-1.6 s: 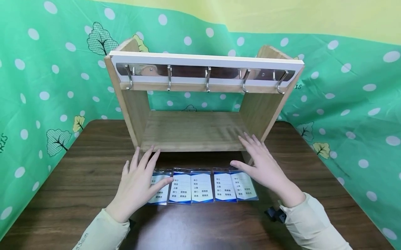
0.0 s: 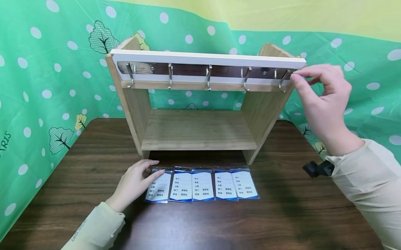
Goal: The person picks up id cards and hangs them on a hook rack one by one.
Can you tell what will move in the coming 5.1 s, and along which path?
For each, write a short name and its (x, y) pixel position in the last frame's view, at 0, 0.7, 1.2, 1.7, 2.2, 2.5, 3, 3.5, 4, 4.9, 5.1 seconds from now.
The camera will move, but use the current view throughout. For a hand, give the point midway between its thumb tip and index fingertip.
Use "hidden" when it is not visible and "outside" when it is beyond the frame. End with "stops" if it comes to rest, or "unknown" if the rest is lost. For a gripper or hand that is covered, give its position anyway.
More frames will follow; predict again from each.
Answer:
blue and white ID card in clear holder: (159, 186) (159, 186) (159, 186) (159, 186) (160, 189) (158, 188) (154, 178) (148, 173) (146, 159) (140, 128) (132, 117)
left hand: (166, 167) (167, 167) (163, 175) (163, 176) (161, 180) (159, 177) (155, 166) (153, 159) (150, 143) (140, 105) (133, 92)
right hand: (303, 73) (300, 53) (303, 55) (303, 56) stops

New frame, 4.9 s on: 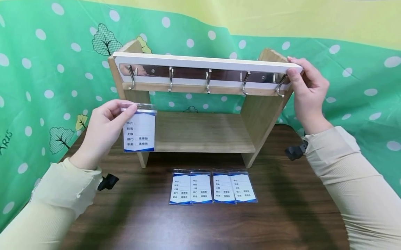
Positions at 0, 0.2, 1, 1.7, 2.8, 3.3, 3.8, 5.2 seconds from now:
blue and white ID card in clear holder: (140, 128) (133, 117) (131, 113) (136, 110) (135, 108) stops
left hand: (141, 106) (134, 93) (132, 86) (133, 85) (134, 112) (140, 121) (148, 129) (171, 154)

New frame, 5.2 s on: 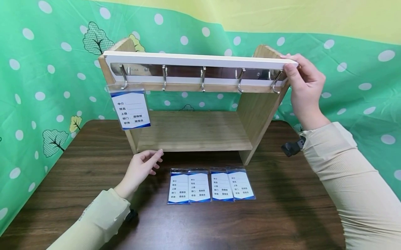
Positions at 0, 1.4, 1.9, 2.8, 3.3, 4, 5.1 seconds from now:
blue and white ID card in clear holder: (179, 187) (179, 187) (179, 187) (179, 187) (176, 183) (175, 179) (173, 154)
left hand: (167, 154) (181, 173) (180, 177) (179, 179) (177, 171) (177, 163) (177, 136)

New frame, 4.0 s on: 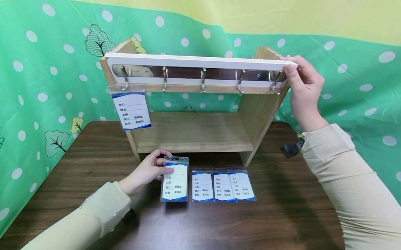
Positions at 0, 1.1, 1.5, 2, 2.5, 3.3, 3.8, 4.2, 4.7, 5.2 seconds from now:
blue and white ID card in clear holder: (175, 180) (173, 154) (171, 145) (162, 130) (164, 119) (166, 116) (166, 116) (171, 113) (171, 111) (168, 112)
left hand: (178, 164) (177, 137) (175, 126) (167, 108) (166, 96) (166, 88) (166, 88) (165, 88) (166, 89) (164, 97)

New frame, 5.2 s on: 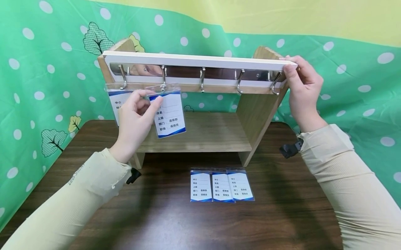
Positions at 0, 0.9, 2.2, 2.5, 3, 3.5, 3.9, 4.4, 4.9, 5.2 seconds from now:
left hand: (163, 96) (170, 126) (189, 152) (195, 158) (200, 165) (202, 169) (203, 172) (202, 177) (201, 182) (201, 182)

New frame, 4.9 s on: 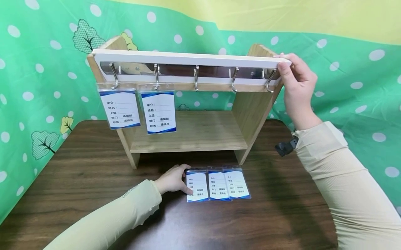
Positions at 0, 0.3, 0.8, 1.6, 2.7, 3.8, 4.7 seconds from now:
blue and white ID card in clear holder: (197, 185) (197, 187) (197, 189) (198, 193) (198, 177) (201, 156) (198, 126)
left hand: (198, 181) (197, 182) (196, 182) (197, 185) (203, 167) (206, 138) (198, 102)

